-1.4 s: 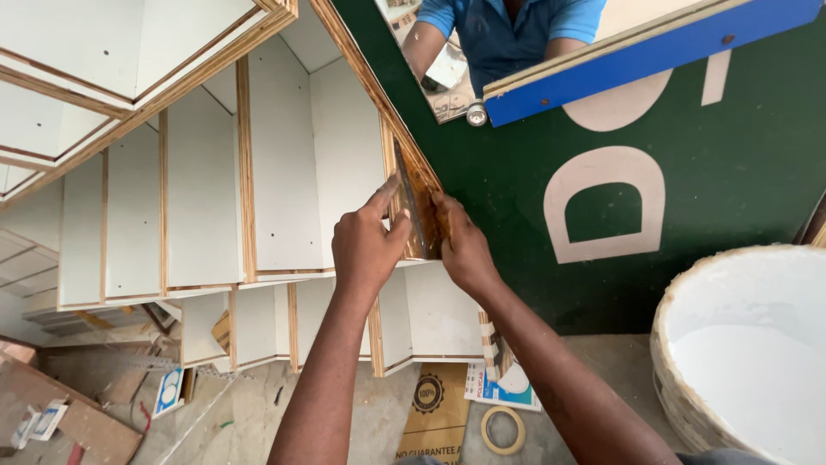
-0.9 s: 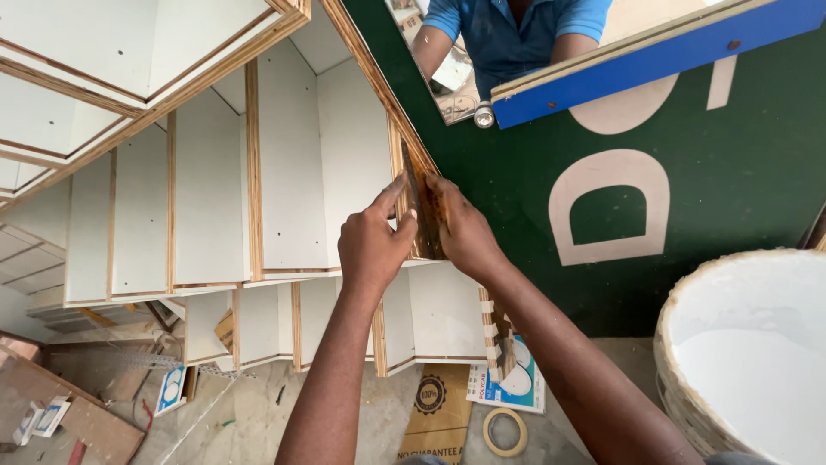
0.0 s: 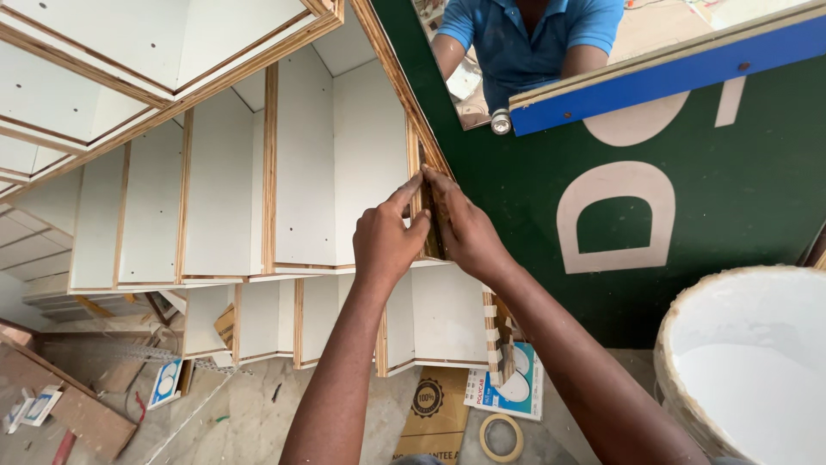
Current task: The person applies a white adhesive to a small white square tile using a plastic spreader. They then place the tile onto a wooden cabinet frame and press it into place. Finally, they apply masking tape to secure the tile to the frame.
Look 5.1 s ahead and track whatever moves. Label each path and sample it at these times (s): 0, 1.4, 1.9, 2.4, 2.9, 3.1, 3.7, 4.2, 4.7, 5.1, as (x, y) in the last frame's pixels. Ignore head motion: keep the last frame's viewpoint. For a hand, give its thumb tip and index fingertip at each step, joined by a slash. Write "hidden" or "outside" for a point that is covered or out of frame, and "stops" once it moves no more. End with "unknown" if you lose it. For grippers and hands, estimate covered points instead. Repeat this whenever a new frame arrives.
left hand: (423, 216)/(416, 177) (417, 218)/(412, 176) (415, 222)/(410, 180) (417, 217)/(412, 177) (415, 219)/(410, 179) (429, 209)/(389, 172) (451, 261)/(402, 227) (444, 263)/(425, 231) (453, 261)/(432, 219) (442, 230)/(427, 195)
right hand: (444, 212)/(430, 168) (441, 236)/(444, 194) (458, 248)/(459, 217) (468, 303)/(466, 252) (447, 302)/(440, 253) (480, 271)/(479, 239) (470, 251)/(466, 242) (466, 246)/(463, 239) stops

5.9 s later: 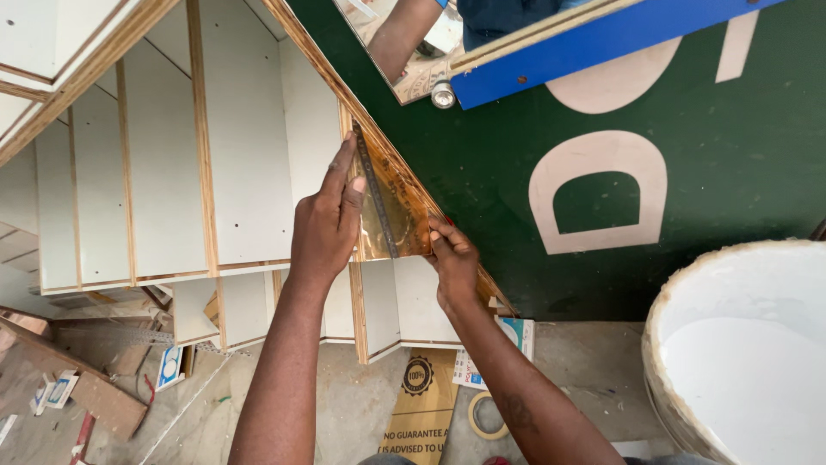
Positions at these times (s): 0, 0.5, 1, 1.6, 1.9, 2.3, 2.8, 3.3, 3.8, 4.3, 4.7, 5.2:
right hand: (434, 234)/(429, 222) (437, 259)/(430, 248) (434, 235)/(431, 228) (434, 235)/(431, 228) (434, 235)/(431, 227) (434, 235)/(432, 225) (435, 228)/(431, 218) (434, 221)/(433, 217) (434, 220)/(433, 217) (435, 226)/(432, 214) stops

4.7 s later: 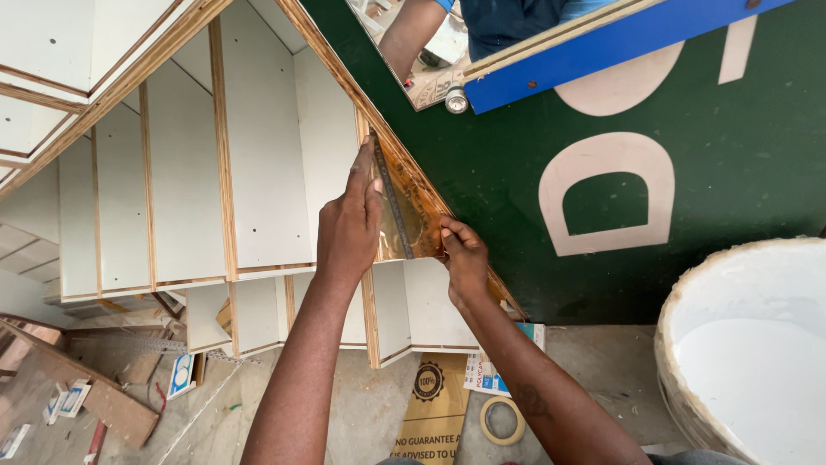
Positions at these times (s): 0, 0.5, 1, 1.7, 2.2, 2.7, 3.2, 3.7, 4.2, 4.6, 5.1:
triangular gold mirror tile: (407, 214) (403, 210) (403, 208) (391, 206) (372, 205) stops
roll of masking tape: (502, 421) (502, 421) (502, 421) (502, 421) (502, 421) (502, 421) (499, 414) (501, 380) (406, 431) (397, 414) (413, 374)
left hand: (376, 183)/(364, 137) (374, 183)/(361, 139) (374, 178)/(361, 130) (361, 177)/(353, 140) (386, 338)/(395, 318) (502, 417)/(497, 411) (516, 433)/(507, 412) (512, 404)/(494, 383) (453, 453)/(421, 437) (417, 404)/(405, 373) (354, 366)/(377, 374)
right hand: (445, 231)/(439, 218) (444, 232)/(439, 220) (447, 243)/(440, 226) (468, 277)/(470, 278) (516, 306)/(513, 330) (507, 396)/(512, 401) (536, 374)/(535, 400) (561, 316)/(569, 363) (481, 412)/(488, 393) (488, 382)/(499, 381) (480, 346)/(462, 339)

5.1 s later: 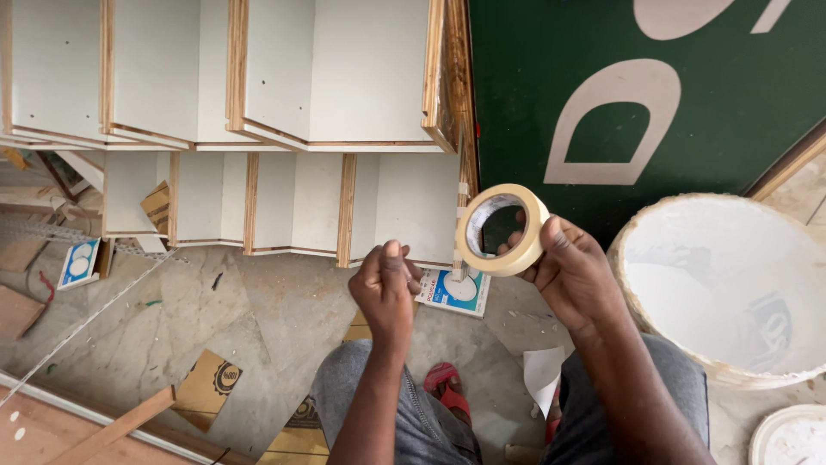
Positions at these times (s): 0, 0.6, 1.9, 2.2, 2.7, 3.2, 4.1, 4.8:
roll of masking tape: (502, 230) (485, 224) (446, 229) (450, 230) (450, 227) (460, 219) (486, 191) (507, 182)
left hand: (394, 244)/(412, 257) (416, 254)/(427, 241) (475, 271)/(464, 247) (481, 272)/(467, 249) (480, 270)/(468, 249) (485, 262)/(474, 236) (515, 237)/(505, 203) (514, 242)/(507, 209)
right hand: (553, 220)/(522, 222) (553, 199)/(522, 203) (493, 261)/(497, 255) (498, 257)/(500, 247) (492, 259)/(498, 248) (503, 248)/(508, 245) (532, 218)/(539, 211) (532, 226)/(537, 222)

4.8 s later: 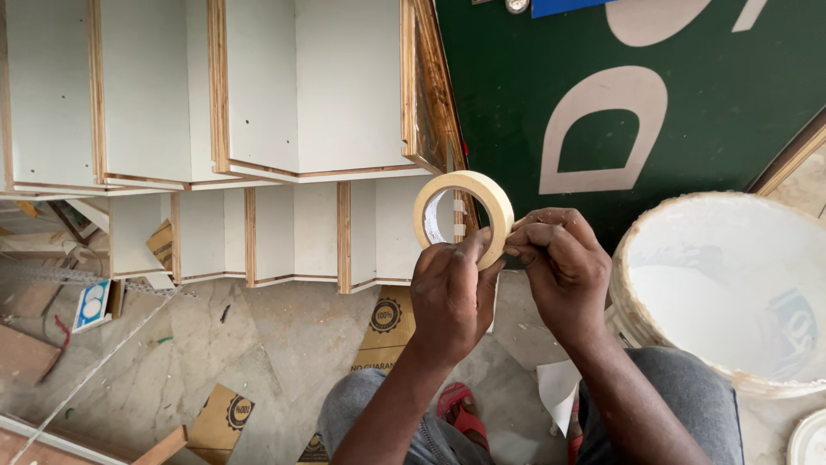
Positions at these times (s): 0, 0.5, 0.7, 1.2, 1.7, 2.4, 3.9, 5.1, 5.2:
roll of masking tape: (463, 220) (478, 222) (483, 223) (494, 208) (507, 203) (512, 206) (485, 222) (457, 220) (459, 220)
left hand: (497, 262)/(485, 231) (489, 263)/(455, 213) (493, 264)/(462, 217) (496, 256)/(481, 231) (491, 248)/(490, 237) (491, 243)/(487, 239) (489, 264)/(475, 227) (486, 261)/(481, 241) (487, 261)/(482, 241)
right hand: (514, 244)/(518, 240) (491, 285)/(503, 240) (494, 279)/(506, 237) (503, 267)/(517, 236) (509, 260)/(525, 240) (511, 259)/(524, 239) (505, 266)/(521, 228) stops

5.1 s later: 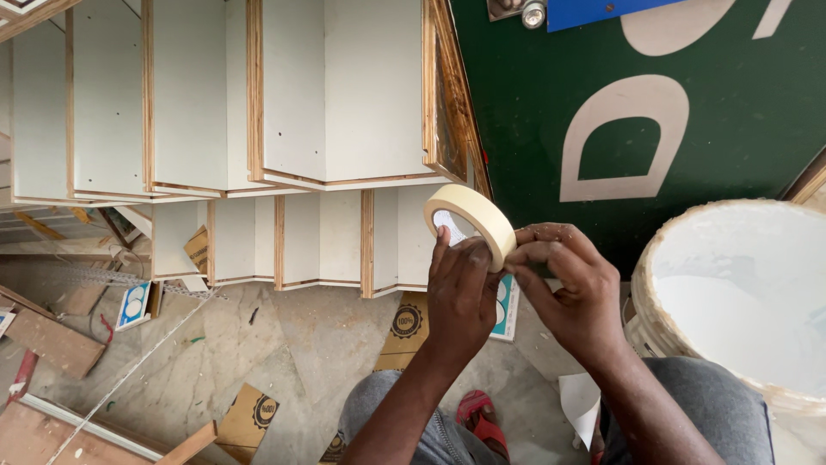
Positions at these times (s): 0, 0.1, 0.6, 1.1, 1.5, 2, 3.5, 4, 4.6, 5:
roll of masking tape: (470, 226) (472, 225) (478, 229) (464, 237) (472, 243) (467, 247) (457, 260) (439, 262) (448, 263) (455, 265)
left hand: (498, 266)/(494, 247) (499, 266)/(494, 247) (506, 268)/(501, 245) (494, 271)/(483, 248) (503, 282)/(491, 258) (489, 276)/(482, 246) (485, 277)/(468, 249) (457, 280)/(452, 245) (469, 279)/(464, 248) (476, 281)/(472, 251)
right hand: (516, 267)/(520, 253) (515, 268)/(519, 255) (526, 253)/(536, 246) (532, 258)/(541, 240) (512, 258)/(518, 250) (508, 262)/(509, 244) (506, 260)/(504, 245) (554, 252)/(569, 258) (554, 259)/(547, 249) (548, 262)/(545, 246)

